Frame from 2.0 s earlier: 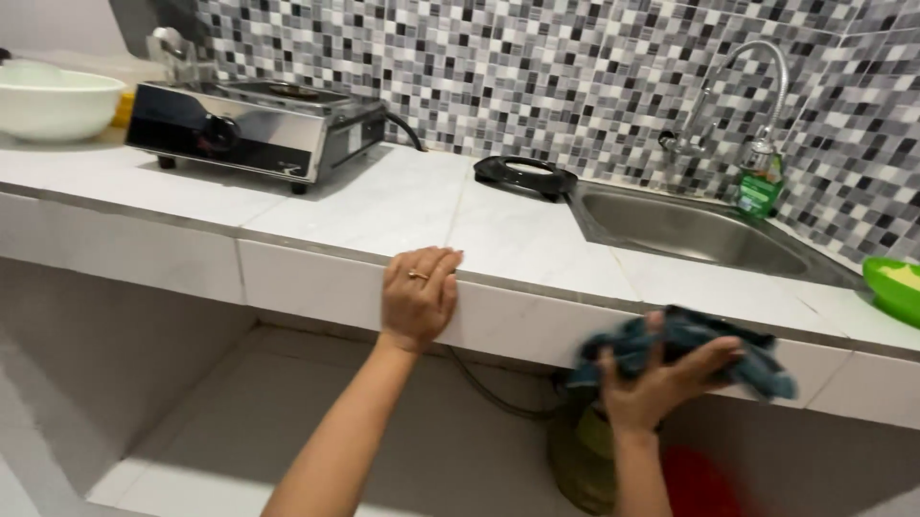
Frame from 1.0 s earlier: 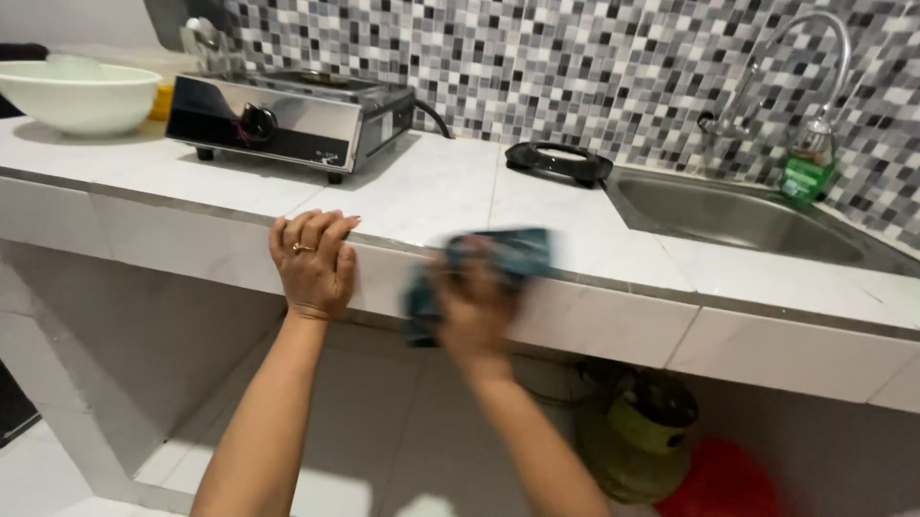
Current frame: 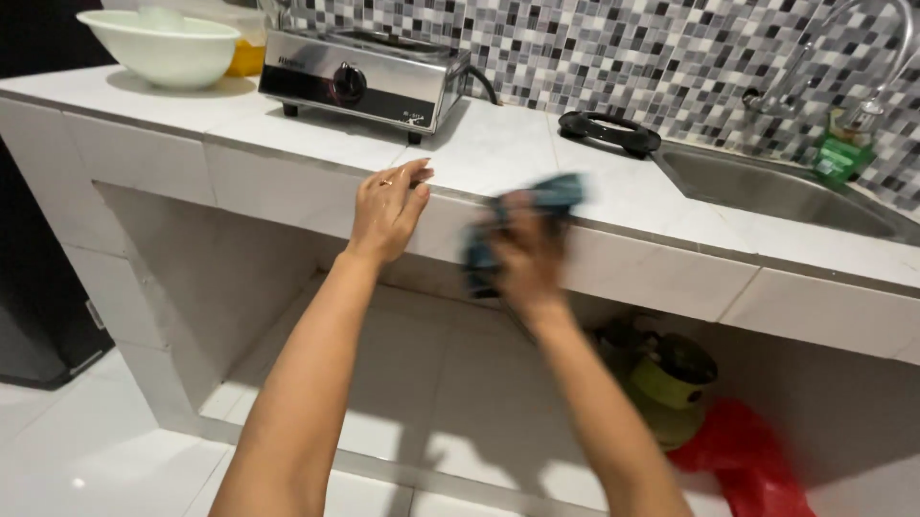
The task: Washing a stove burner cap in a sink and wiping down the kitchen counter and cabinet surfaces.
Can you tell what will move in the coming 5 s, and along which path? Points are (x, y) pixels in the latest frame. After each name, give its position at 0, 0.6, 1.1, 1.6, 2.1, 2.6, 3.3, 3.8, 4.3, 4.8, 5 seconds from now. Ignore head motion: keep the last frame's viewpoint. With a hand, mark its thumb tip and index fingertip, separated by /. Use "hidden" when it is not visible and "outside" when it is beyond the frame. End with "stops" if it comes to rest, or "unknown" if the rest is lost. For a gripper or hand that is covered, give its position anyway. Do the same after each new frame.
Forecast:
teal plaid cloth: (520, 230) (580, 200) (641, 172) (780, 117) (849, 95) (847, 74) (840, 70) (794, 104) (766, 132) (763, 140) (762, 143)
left hand: (425, 188)/(427, 164) (446, 159)/(446, 144) (459, 142)/(461, 142) (717, 108)/(764, 133) (860, 128)/(836, 136) (795, 116)/(825, 134) (869, 88)/(843, 94) (822, 123)/(803, 129) (795, 146)/(772, 158) stops
right hand: (490, 245)/(484, 220) (548, 213)/(572, 177) (622, 177)/(621, 162) (768, 108)/(788, 92) (898, 30)/(874, 35) outside (820, 40)/(846, 61) (780, 66)/(788, 89) (760, 83)/(768, 111) (760, 97)/(753, 120) (761, 97)/(754, 122)

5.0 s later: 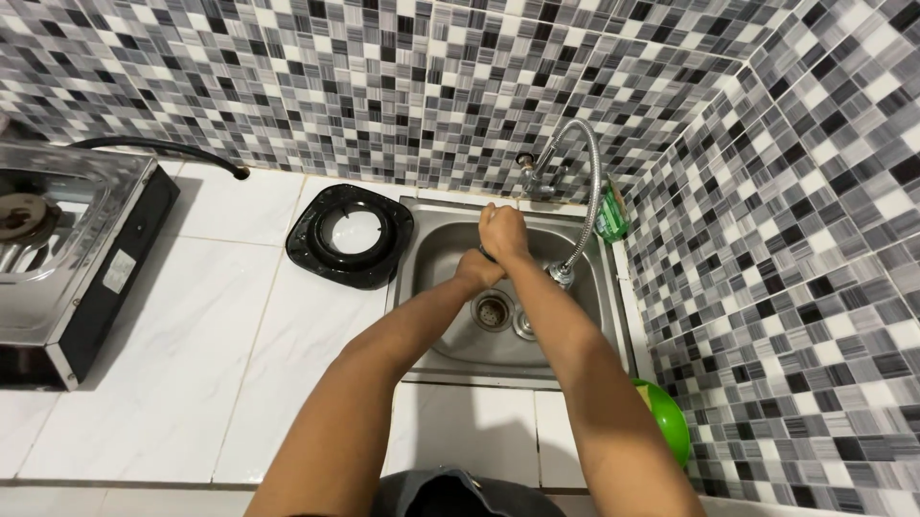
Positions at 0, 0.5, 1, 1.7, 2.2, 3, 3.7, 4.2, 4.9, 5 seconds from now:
teal plaid cloth: (487, 254) (476, 239) (376, 323) outside outside (87, 434) outside outside (11, 447) (74, 453)
left hand: (516, 271)/(501, 274) (473, 247)/(479, 247) (332, 291)/(331, 273) outside/(101, 511) outside outside outside outside outside outside
right hand: (487, 201)/(487, 222) (508, 219)/(498, 213) (411, 350)/(426, 328) outside outside (62, 468)/(24, 432) outside outside outside (76, 452)/(28, 461)

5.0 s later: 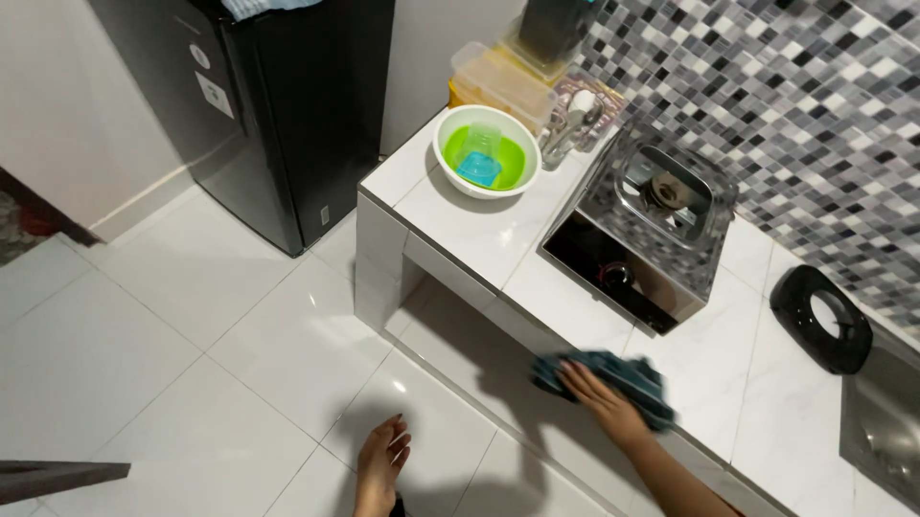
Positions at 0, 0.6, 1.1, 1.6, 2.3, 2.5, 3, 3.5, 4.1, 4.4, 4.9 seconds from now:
teal plaid cloth: (607, 385) (506, 307) (711, 478) (589, 370) (489, 272) (529, 299) (428, 255) (403, 297) (418, 266) (408, 303) (375, 279)
left hand: (385, 427)/(398, 419) (407, 449)/(415, 436) (486, 472)/(493, 462) (425, 457)/(431, 445) (343, 386)/(356, 378) (341, 358)/(352, 352) (338, 242)/(342, 240) (338, 238)/(340, 231) (339, 254)/(342, 251) (323, 264)/(324, 259) (324, 267)/(325, 262)
right hand: (599, 382)/(559, 366) (497, 313)/(471, 296) (705, 488)/(662, 454) (574, 372)/(545, 353) (468, 281)/(447, 257) (509, 306)/(483, 281) (414, 259)/(389, 231) (393, 292)/(379, 274) (409, 247)/(410, 241) (410, 290)/(406, 281) (392, 263)/(394, 255)

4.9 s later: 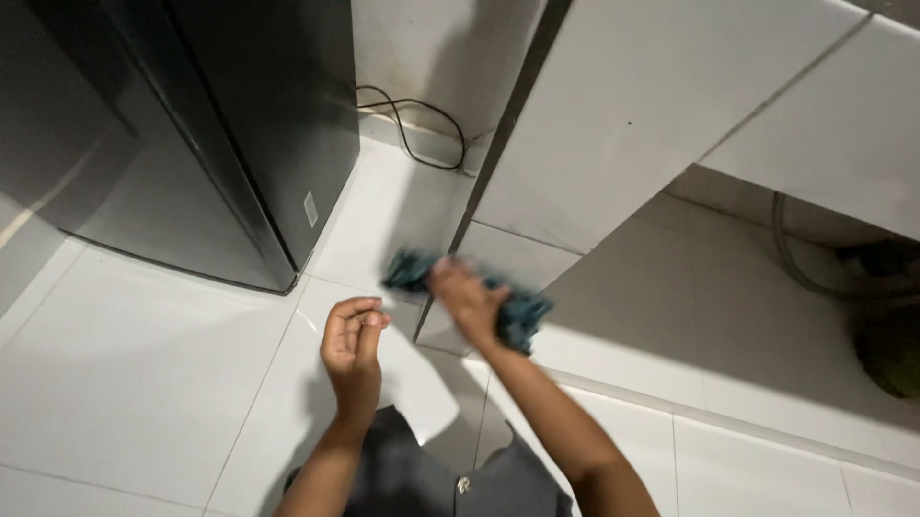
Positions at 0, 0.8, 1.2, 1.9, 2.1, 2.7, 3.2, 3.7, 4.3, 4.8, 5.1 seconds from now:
teal plaid cloth: (469, 297) (521, 255) (587, 114) (659, 211) (556, 166) (711, 144) (790, 211) outside (708, 156) (409, 258) (466, 274)
left hand: (374, 313)/(372, 301) (399, 267)/(394, 253) (408, 265)/(401, 251) (438, 225)/(432, 211) (432, 232)/(421, 216) (457, 226)/(447, 206) (655, 191)/(670, 178) (770, 131)/(758, 83) (611, 218)/(584, 122) (440, 264)/(439, 230) (450, 264)/(465, 243)
right hand: (486, 258)/(489, 244) (508, 236)/(507, 208) (541, 114)/(569, 51) (595, 193)/(660, 154) (511, 168)/(522, 128) (672, 137)/(713, 75) (755, 189)/(881, 169) outside (638, 139)/(714, 80) (444, 235)/(443, 192) (739, 105)/(736, 66)

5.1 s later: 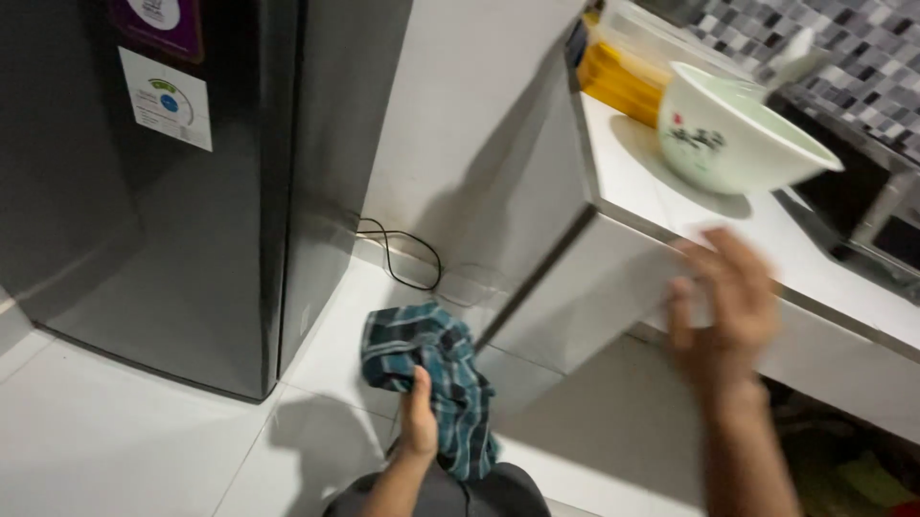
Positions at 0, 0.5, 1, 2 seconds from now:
teal plaid cloth: (431, 379) (520, 256) (475, 314) (496, 189)
left hand: (419, 369)/(432, 348) (566, 265)/(557, 222) (498, 316)/(491, 338) (493, 198)/(497, 197)
right hand: (659, 281)/(656, 259) (661, 270)/(703, 245) (623, 254)/(669, 224) (626, 240)/(678, 208)

